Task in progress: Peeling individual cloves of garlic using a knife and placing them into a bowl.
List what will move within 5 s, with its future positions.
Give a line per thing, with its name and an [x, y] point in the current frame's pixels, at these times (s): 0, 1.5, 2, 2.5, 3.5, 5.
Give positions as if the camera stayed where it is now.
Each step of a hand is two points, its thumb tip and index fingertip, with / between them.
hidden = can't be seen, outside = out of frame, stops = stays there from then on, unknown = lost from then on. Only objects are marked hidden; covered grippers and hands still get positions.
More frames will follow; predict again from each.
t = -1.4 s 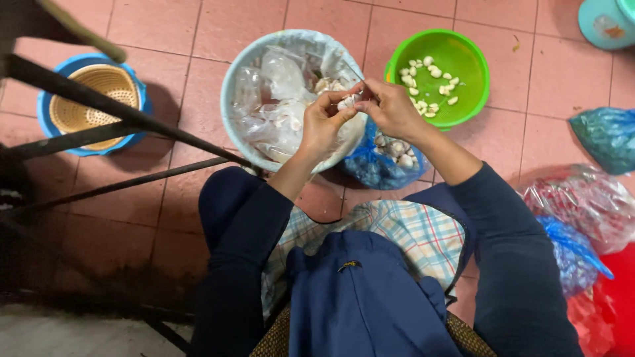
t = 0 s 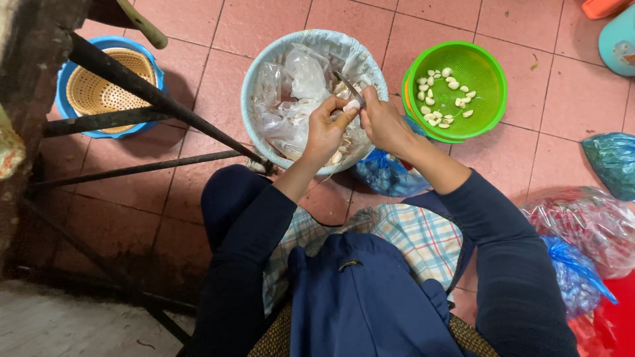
red-handled knife: [352, 91] [349, 97] [348, 91] [347, 92] [348, 91] [337, 82]
garlic clove: [352, 105] [344, 102] [349, 108] [348, 108] [347, 103] [336, 93]
left hand: [356, 110]/[352, 110] [343, 104]/[340, 99] [351, 114]/[348, 107] [352, 114]/[348, 104] [351, 109]/[349, 100] [335, 96]/[334, 89]
right hand: [362, 111]/[364, 93] [355, 109]/[352, 90] [352, 110]/[357, 95] [354, 106]/[357, 95] [354, 104]/[360, 96] [354, 99]/[345, 91]

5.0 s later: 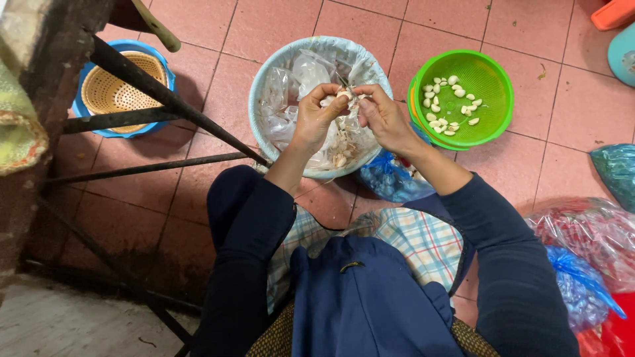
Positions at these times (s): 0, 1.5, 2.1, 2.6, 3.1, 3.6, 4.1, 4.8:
red-handled knife: [346, 84] [350, 86] [380, 130] [358, 82] [422, 79] [393, 84] [362, 109] [371, 89]
garlic clove: hidden hidden hidden hidden [355, 113] [358, 106] [347, 105] [333, 113]
left hand: [343, 98]/[342, 91] [348, 99]/[347, 91] [335, 92]/[342, 82] [333, 93]/[337, 82] [361, 122]/[361, 107] [359, 111]/[360, 98] [350, 107]/[349, 99] [332, 102]/[332, 98]
right hand: [362, 102]/[353, 94] [362, 98]/[353, 92] [370, 89]/[362, 82] [360, 105]/[359, 97] [426, 93]/[429, 92] [383, 100]/[383, 83] [352, 121]/[350, 98] [349, 121]/[358, 113]

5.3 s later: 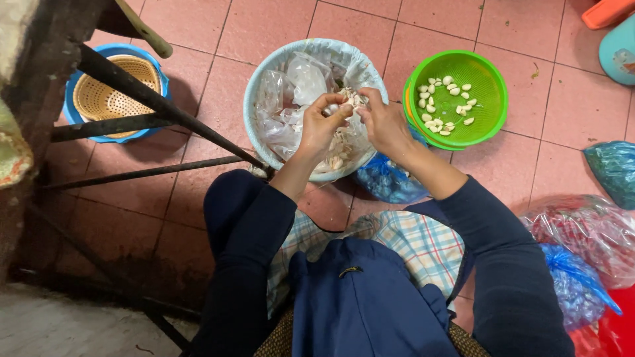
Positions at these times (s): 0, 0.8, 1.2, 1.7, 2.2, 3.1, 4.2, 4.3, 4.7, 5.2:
red-handled knife: [361, 97] [350, 95] [354, 92] [348, 92] [353, 94] [356, 90] [359, 87] [354, 92] [354, 106] [440, 77]
left hand: [349, 106]/[346, 100] [358, 120]/[352, 115] [354, 113]/[352, 104] [347, 105]/[344, 102] [356, 115]/[355, 109] [349, 110]/[346, 99] [337, 101]/[341, 92] [335, 102]/[340, 94] [346, 112]/[347, 111] [366, 132]/[360, 119]
right hand: [361, 112]/[365, 89] [360, 120]/[361, 103] [361, 112]/[365, 104] [358, 112]/[359, 93] [364, 113]/[365, 100] [359, 106]/[362, 89] [360, 103]/[366, 88] [356, 103]/[362, 93] [355, 116]/[349, 101] [450, 93]/[449, 88]

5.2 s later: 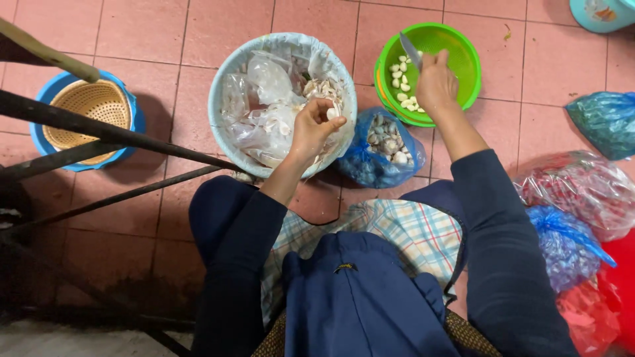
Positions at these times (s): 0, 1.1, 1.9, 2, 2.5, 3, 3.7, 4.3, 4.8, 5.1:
red-handled knife: [412, 53] [336, 74] [328, 80] [327, 78] [327, 80] [317, 83] [319, 84] [318, 89] [320, 80] [328, 74]
garlic clove: [332, 114] [319, 98] [328, 98] [327, 94] [315, 91] [320, 97] [312, 92] [315, 94] [323, 97] [326, 100]
left hand: [344, 120]/[336, 108] [324, 98]/[322, 90] [326, 102]/[322, 90] [324, 98]/[323, 84] [315, 95]/[313, 84] [320, 99]/[320, 93] [308, 95]/[308, 89] [313, 99]/[312, 97] [320, 100]/[319, 99] [324, 105]/[323, 94]
right hand: [424, 67]/[423, 62] [339, 96]/[340, 76] [335, 104]/[335, 94] [332, 100]/[333, 89] [332, 95]/[333, 75] [329, 97]/[330, 85] [329, 97]/[325, 81] [325, 100]/[325, 87] [326, 96]/[329, 85] [331, 88]/[339, 79]

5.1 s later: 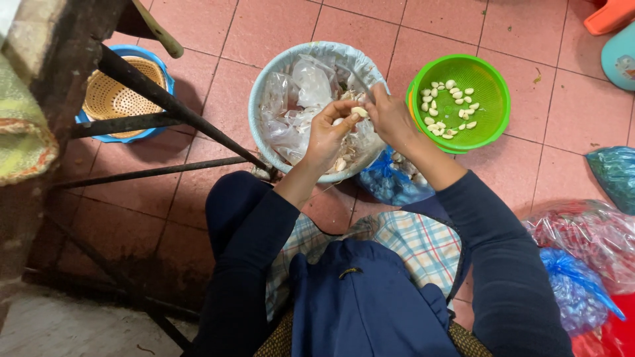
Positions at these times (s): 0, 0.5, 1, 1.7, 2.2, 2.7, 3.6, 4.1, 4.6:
red-handled knife: [364, 88] [356, 96] [368, 89] [351, 103] [354, 98] [360, 98] [357, 97] [375, 87] [406, 82]
garlic clove: [359, 112] [355, 109] [353, 111] [352, 111] [351, 110] [347, 105] [343, 108] hidden hidden
left hand: [357, 116]/[357, 106] [351, 114]/[351, 106] [356, 116]/[354, 104] [348, 113]/[346, 107] [353, 116]/[349, 106] [347, 109]/[346, 99] [342, 112]/[340, 106] [350, 125]/[350, 111] [359, 120]/[357, 112]
right hand: [365, 102]/[373, 95] [362, 114]/[364, 101] [372, 103]/[375, 92] [361, 116]/[360, 105] [361, 112]/[362, 103] [362, 110]/[364, 97] [358, 111]/[359, 103] [379, 106]/[378, 98] [409, 100]/[407, 81]

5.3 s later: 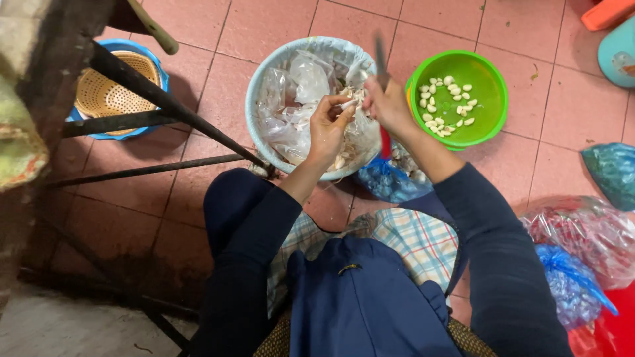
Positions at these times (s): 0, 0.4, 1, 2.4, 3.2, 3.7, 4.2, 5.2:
red-handled knife: [382, 84] [367, 95] [355, 93] [370, 93] [374, 96] [365, 95] [363, 90] [384, 105]
left hand: [353, 108]/[349, 101] [352, 102]/[346, 101] [351, 106]/[350, 106] [346, 99]/[347, 82] [352, 102]/[353, 86] [353, 101]/[356, 91] [352, 103]/[355, 89] [347, 103]/[346, 90]
right hand: [369, 79]/[365, 86] [363, 107]/[353, 91] [361, 104]/[352, 102] [369, 103]/[369, 78] [377, 97]/[370, 84] [373, 102]/[364, 96] [373, 98]/[364, 94] [370, 91]/[365, 97]

